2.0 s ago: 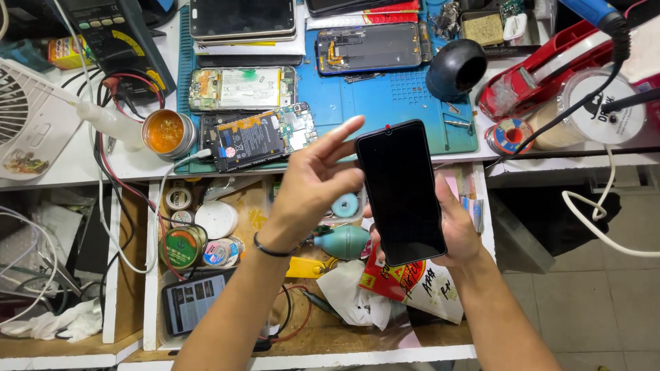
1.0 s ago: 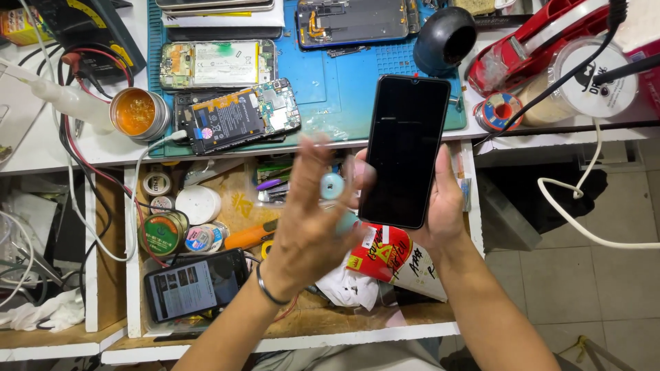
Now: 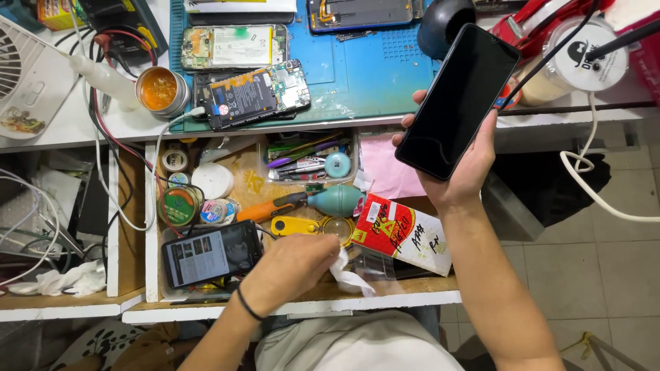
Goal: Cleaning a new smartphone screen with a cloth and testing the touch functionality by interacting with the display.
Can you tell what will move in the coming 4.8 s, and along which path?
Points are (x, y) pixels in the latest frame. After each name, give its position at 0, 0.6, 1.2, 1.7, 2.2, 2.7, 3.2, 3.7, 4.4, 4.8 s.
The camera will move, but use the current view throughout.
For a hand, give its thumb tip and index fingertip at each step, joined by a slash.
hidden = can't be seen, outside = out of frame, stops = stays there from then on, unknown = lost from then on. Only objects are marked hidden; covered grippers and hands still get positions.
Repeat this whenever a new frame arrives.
black smartphone with loose screen: (457, 102) (389, 130) (383, 156) (388, 145) (415, 117) (417, 118) (383, 123) (386, 96) (386, 88) (381, 98)
white cleaning cloth: (348, 274) (369, 178) (376, 103) (367, 98) (365, 165) (318, 212) (302, 204) stops
left hand: (334, 255)/(321, 259) (372, 182)/(365, 176) (390, 129)/(408, 117) (363, 133)/(396, 100) (355, 203)/(380, 193) (325, 249)/(312, 259) (401, 168)/(358, 88) (353, 142)/(378, 91) (356, 124)/(372, 86) (422, 82)/(424, 83)
right hand: (494, 107)/(429, 88) (428, 127)/(361, 126) (413, 133)/(370, 127) (414, 128)/(370, 125) (451, 116)/(391, 107) (454, 115)/(384, 109) (425, 123)/(349, 146) (415, 126)/(378, 126) (408, 122)/(391, 132) (394, 134)/(381, 142)

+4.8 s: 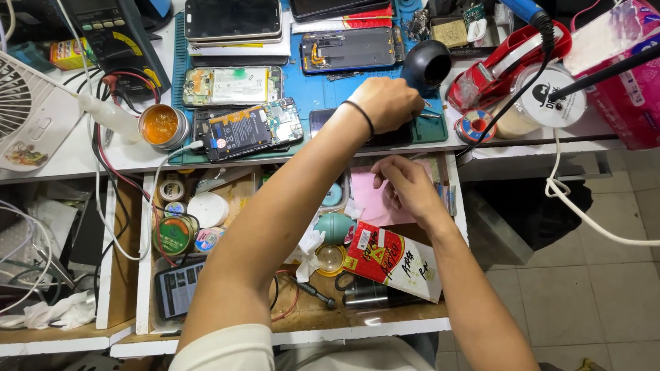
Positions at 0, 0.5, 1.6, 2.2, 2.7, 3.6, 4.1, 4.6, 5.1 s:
black smartphone with loose screen: (371, 132) (371, 132) (362, 123) (349, 103) (327, 105) (329, 126) (338, 127) (329, 125) (329, 127)
left hand: (408, 117)/(410, 118) (416, 106)/(414, 113) (404, 75)/(401, 81) (368, 74)/(386, 42) (328, 139)/(290, 55) (326, 150)/(309, 73) (327, 154)/(308, 82) (322, 156)/(297, 100) (320, 155)/(295, 101)
right hand: (383, 165)/(371, 172) (381, 162)/(374, 174) (382, 143)/(437, 87) (338, 116)/(406, 32) (306, 117)/(372, 11) (350, 162)/(331, 88) (383, 150)/(379, 125) (405, 141)/(401, 126) (399, 143)/(394, 129)

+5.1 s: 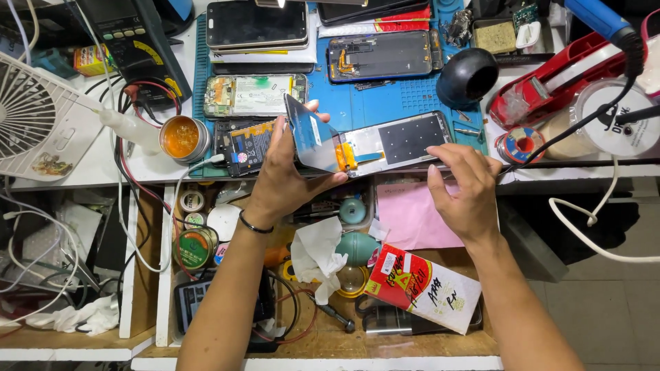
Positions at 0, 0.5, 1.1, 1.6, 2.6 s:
black smartphone with loose screen: (356, 147) (355, 150) (382, 120) (409, 135) (388, 149)
left hand: (346, 178)/(321, 120) (354, 175)/(322, 100) (377, 164)/(360, 88) (396, 161)/(398, 106) (238, 279)/(233, 235)
right hand: (433, 165)/(428, 150) (426, 169)/(429, 151) (436, 172)/(439, 157) (484, 187)/(480, 176) (430, 192)/(427, 174)

